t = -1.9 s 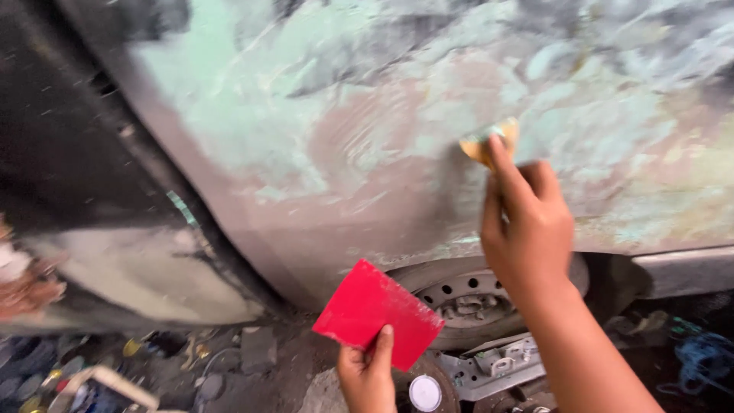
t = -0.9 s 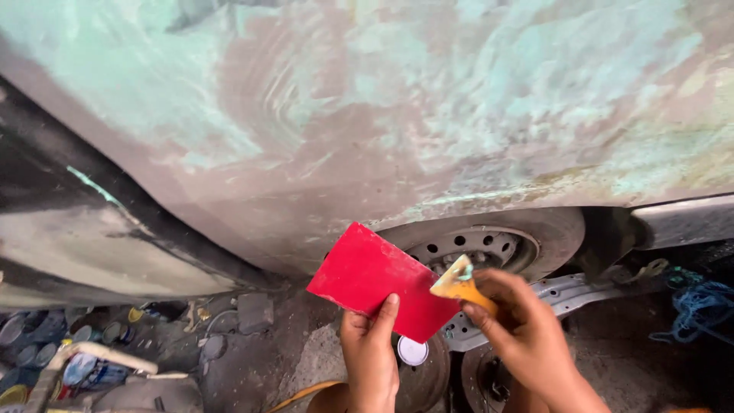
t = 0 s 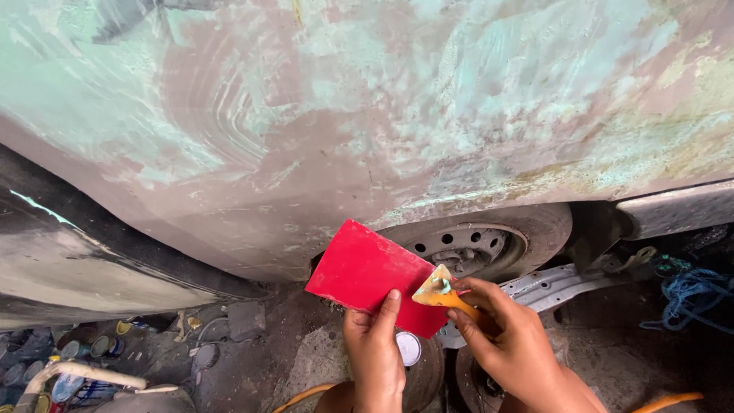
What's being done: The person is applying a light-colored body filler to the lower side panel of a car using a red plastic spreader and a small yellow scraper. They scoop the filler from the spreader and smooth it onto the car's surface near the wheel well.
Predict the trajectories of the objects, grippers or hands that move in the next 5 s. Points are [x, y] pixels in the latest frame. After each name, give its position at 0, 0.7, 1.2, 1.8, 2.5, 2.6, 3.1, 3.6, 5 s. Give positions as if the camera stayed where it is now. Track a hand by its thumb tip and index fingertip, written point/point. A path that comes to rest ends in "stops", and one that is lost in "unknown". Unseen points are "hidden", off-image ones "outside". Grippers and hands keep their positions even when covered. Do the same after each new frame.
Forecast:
red plastic spreader: [380, 278] [377, 283] [377, 283] [372, 285] [408, 298] [413, 299] [419, 302] stops
small yellow scraper: [446, 296] [462, 290] [463, 290] [462, 282] [462, 272] [465, 271] [467, 271] [471, 270] [479, 274]
left hand: [395, 293]/[374, 272] [388, 297]/[372, 280] [385, 298]/[373, 282] [379, 303]/[359, 281] [414, 306]/[399, 293] [419, 306]/[405, 292] [424, 307]/[410, 295] [427, 308]/[410, 290] [420, 313]/[399, 293]
right hand: [455, 317]/[458, 287] [465, 314]/[476, 280] [468, 313]/[480, 281] [469, 306]/[480, 281] [491, 299]/[467, 264] [494, 296]/[468, 265] [498, 302]/[461, 274] [495, 292]/[478, 277] [487, 292]/[488, 289]

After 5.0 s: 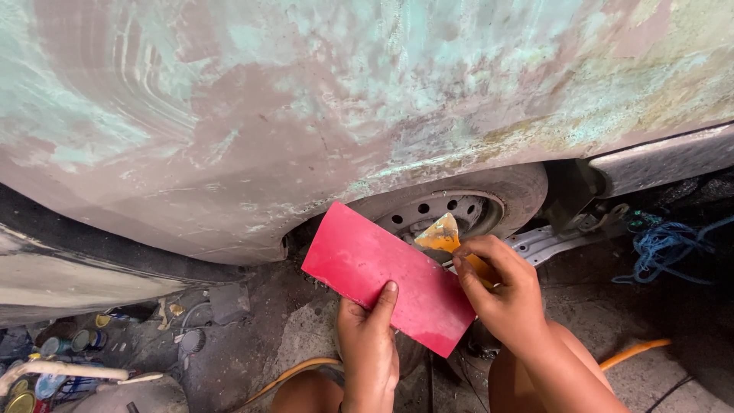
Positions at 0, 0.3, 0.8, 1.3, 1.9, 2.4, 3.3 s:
red plastic spreader: [390, 279] [392, 278] [394, 278] [394, 277] [402, 283] [412, 290] [403, 316]
small yellow scraper: [451, 243] [454, 239] [456, 236] [457, 239] [447, 247] [425, 250] [387, 305]
left hand: [394, 286]/[373, 268] [396, 284]/[376, 266] [397, 284]/[380, 267] [397, 283]/[379, 265] [403, 286]/[377, 267] [426, 301]/[425, 274] [400, 307]/[396, 293]
right hand: [459, 261]/[459, 258] [459, 259]/[454, 244] [450, 265]/[452, 244] [448, 270]/[455, 255] [445, 278]/[447, 268] [440, 275]/[432, 286] [442, 299]/[440, 304]

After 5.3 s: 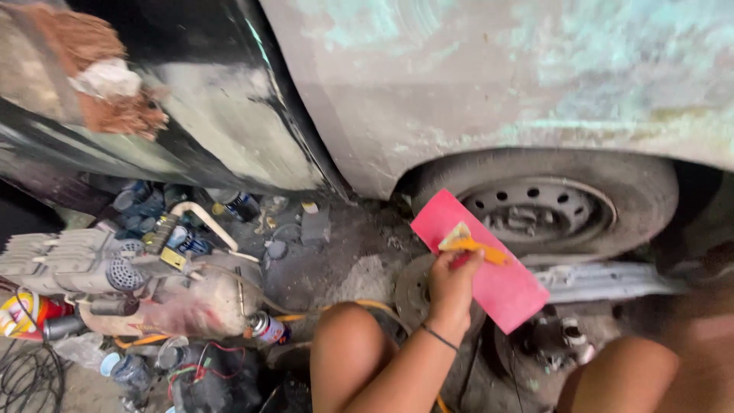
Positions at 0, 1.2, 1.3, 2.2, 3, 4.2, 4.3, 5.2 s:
red plastic spreader: [479, 262] [505, 254] [504, 254] [503, 255] [527, 261] [433, 201] [434, 203] [428, 200]
small yellow scraper: [470, 244] [512, 252] [511, 253] [511, 253] [547, 253] [433, 1] [458, 14] [397, 34]
left hand: [485, 244]/[474, 249] [522, 258]/[518, 248] [521, 257]/[516, 246] [521, 261]/[515, 258] [542, 269]/[543, 261] [422, 210]/[427, 196] [424, 213]/[429, 198] [417, 204]/[424, 190]
right hand: outside [591, 247]/[580, 269] [596, 244]/[585, 274] [580, 272]/[586, 285] [549, 278]/[563, 248] [476, 23]/outside [489, 35]/[456, 15] [428, 66]/[386, 34]

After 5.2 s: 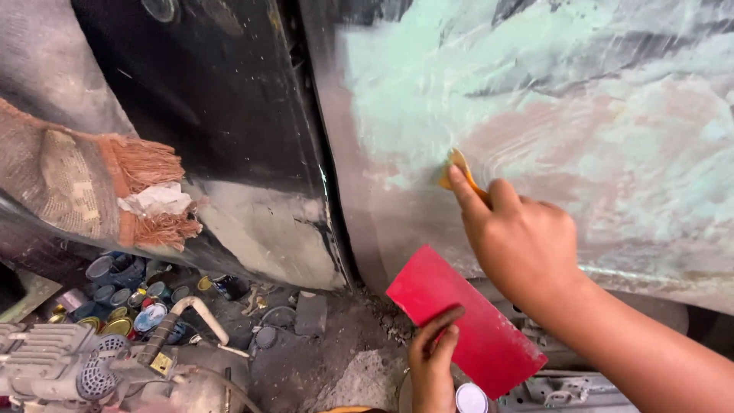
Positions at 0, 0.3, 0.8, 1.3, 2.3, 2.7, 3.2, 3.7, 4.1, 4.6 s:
red plastic spreader: [464, 322] [457, 321] [452, 327] [460, 330] [416, 330] [419, 327] [421, 336] [431, 336] [421, 337] [412, 327]
small yellow scraper: [462, 176] [464, 174] [463, 172] [468, 167] [449, 166] [456, 164] [457, 163] [448, 161] [381, 148] [432, 318]
left hand: [455, 327]/[459, 309] [446, 328]/[448, 309] [442, 328]/[445, 311] [448, 335]/[450, 318] [392, 325]/[399, 311] [397, 324]/[404, 312] [401, 333]/[406, 318] [410, 337]/[416, 318] [400, 337]/[404, 320] [390, 325]/[404, 313]
right hand: [489, 206]/[453, 175] [497, 206]/[459, 171] [486, 208]/[457, 165] [500, 208]/[464, 165] [480, 198]/[440, 157] [487, 203]/[450, 160] [492, 198]/[450, 161] [486, 197]/[443, 156] [413, 184]/[375, 147] [460, 334]/[431, 308]

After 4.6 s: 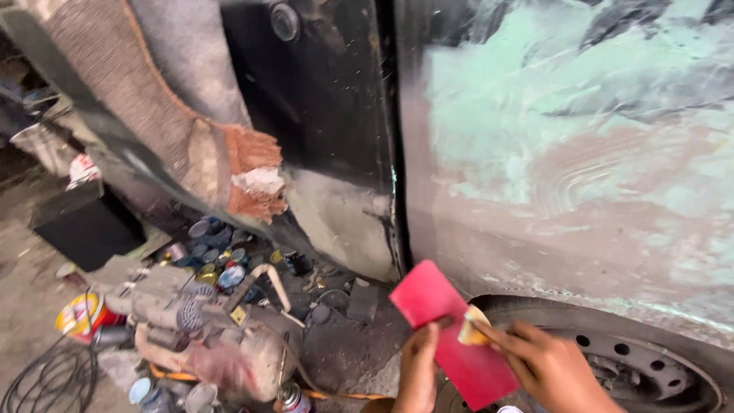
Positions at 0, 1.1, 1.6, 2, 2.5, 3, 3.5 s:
red plastic spreader: [455, 335] outside outside outside outside outside outside
small yellow scraper: [477, 329] outside outside outside outside stops
left hand: [434, 328]/[450, 321] outside outside outside outside outside outside
right hand: [505, 351]/[477, 319] outside outside outside outside outside outside

